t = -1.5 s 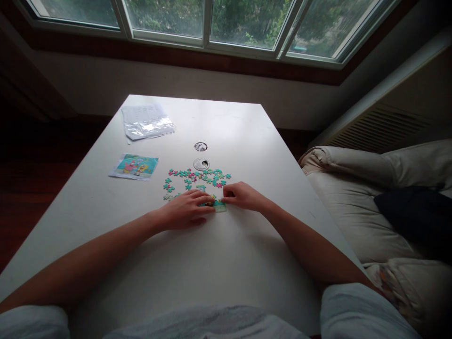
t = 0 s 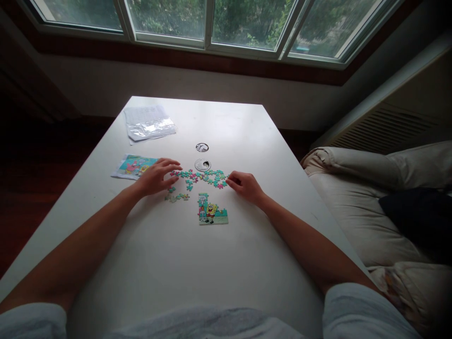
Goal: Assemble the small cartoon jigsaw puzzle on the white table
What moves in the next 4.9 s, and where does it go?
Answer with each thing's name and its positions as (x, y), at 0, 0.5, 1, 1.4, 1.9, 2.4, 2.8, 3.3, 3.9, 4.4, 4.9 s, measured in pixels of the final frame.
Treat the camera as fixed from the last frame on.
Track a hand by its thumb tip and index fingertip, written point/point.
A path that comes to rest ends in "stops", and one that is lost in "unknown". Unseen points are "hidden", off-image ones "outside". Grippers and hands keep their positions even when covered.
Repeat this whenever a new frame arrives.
left hand: (178, 178)/(183, 172) (172, 177)/(177, 174) (166, 187)/(159, 184) (171, 200)/(160, 192) (175, 189)/(168, 187) (170, 177)/(174, 176) (170, 178)/(169, 178) (168, 180)/(165, 181) (170, 179)/(166, 177) (171, 179)/(169, 178) (174, 180)/(171, 179)
right hand: (227, 181)/(230, 184) (227, 181)/(231, 185) (227, 182)/(231, 185) (227, 181)/(230, 184) (230, 177)/(228, 178) (229, 180)/(223, 176) (229, 180)/(224, 178) (230, 180)/(225, 176) (228, 183)/(224, 178) (226, 182)/(223, 178) (219, 187)/(215, 177)

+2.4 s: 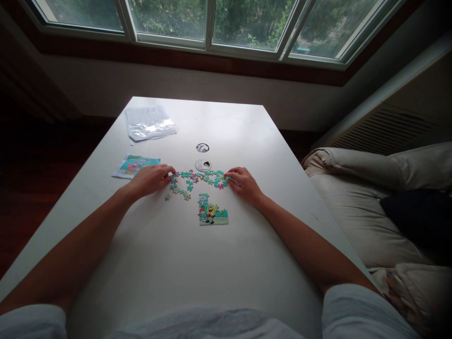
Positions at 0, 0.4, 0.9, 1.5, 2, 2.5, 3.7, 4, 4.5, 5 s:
left hand: (171, 178)/(175, 176) (171, 178)/(170, 178) (169, 180)/(165, 182) (170, 179)/(167, 177) (171, 179)/(169, 179) (174, 180)/(171, 179) (173, 178)/(173, 176) stops
right hand: (229, 180)/(223, 177) (229, 181)/(224, 178) (230, 180)/(225, 176) (228, 183)/(224, 179) (226, 183)/(223, 178) (219, 187)/(215, 177) unknown

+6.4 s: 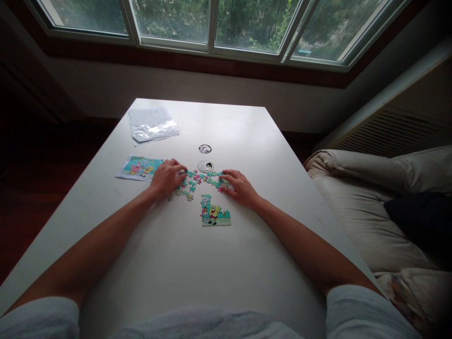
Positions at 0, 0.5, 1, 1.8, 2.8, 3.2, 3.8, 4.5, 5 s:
left hand: (186, 175)/(188, 171) (188, 178)/(190, 177) (187, 178)/(189, 178) (200, 186)/(198, 181) (211, 224)/(218, 222) (207, 218)/(214, 218) (207, 216)/(212, 218) (209, 219)/(216, 210) (211, 223)/(221, 206)

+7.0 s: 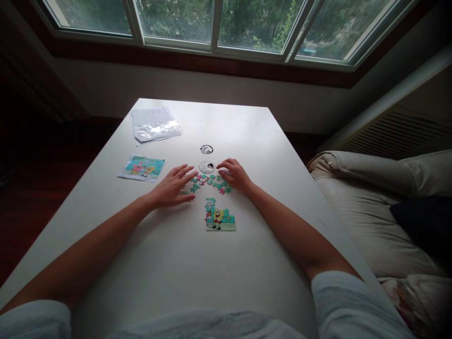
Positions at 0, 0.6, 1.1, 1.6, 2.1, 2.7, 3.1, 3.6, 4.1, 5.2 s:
pink puzzle piece: hidden hidden hidden hidden hidden (199, 186) (199, 187) (200, 188) (207, 197) (207, 209)
left hand: (195, 196)/(199, 174) (201, 197)/(203, 175) (204, 185)/(204, 166) (190, 173)/(194, 165) (199, 183)/(202, 179) (199, 185)/(202, 184) (200, 187)/(202, 187) (200, 188)/(198, 187) (205, 197)/(205, 196) (204, 211)/(202, 211)
right hand: (220, 171)/(216, 169) (207, 185)/(206, 167) (207, 179)/(206, 164) (211, 192)/(206, 170) (214, 183)/(209, 167) (214, 183)/(210, 167) (214, 183)/(210, 167) (214, 183)/(210, 168) (214, 184)/(210, 168) (214, 205)/(203, 179)

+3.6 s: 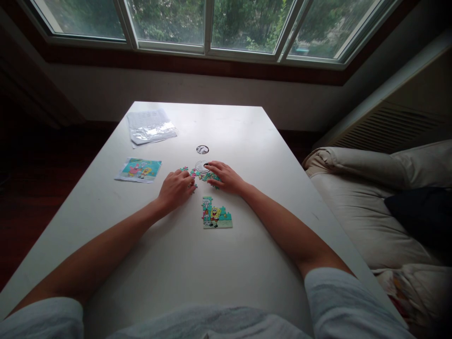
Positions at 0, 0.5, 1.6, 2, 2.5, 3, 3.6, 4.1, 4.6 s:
pink puzzle piece: (195, 186) (202, 195) (203, 207) (203, 211) (203, 215) (203, 214) (202, 213) stops
left hand: (195, 186)/(193, 186) (200, 195)/(200, 194) (199, 208)/(197, 209) (202, 212)/(201, 212) (189, 230)/(200, 218) (189, 229)/(204, 216) (186, 224)/(202, 214) (185, 226)/(201, 215) (190, 228)/(205, 216)
right hand: (208, 182)/(204, 167) (208, 182)/(204, 167) (209, 203)/(198, 178) stops

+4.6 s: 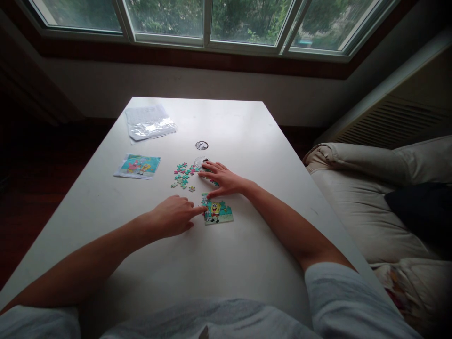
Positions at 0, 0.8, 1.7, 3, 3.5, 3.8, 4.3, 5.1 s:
teal puzzle piece: hidden hidden hidden (187, 176) (188, 177) (188, 178) (190, 178) (197, 195)
left hand: (190, 224)/(205, 211) (191, 190)/(193, 190) (191, 189)/(190, 188) (190, 179)/(193, 175) (192, 178)/(194, 176) (190, 181)/(192, 179) (189, 182)/(193, 180) (197, 197)/(197, 199)

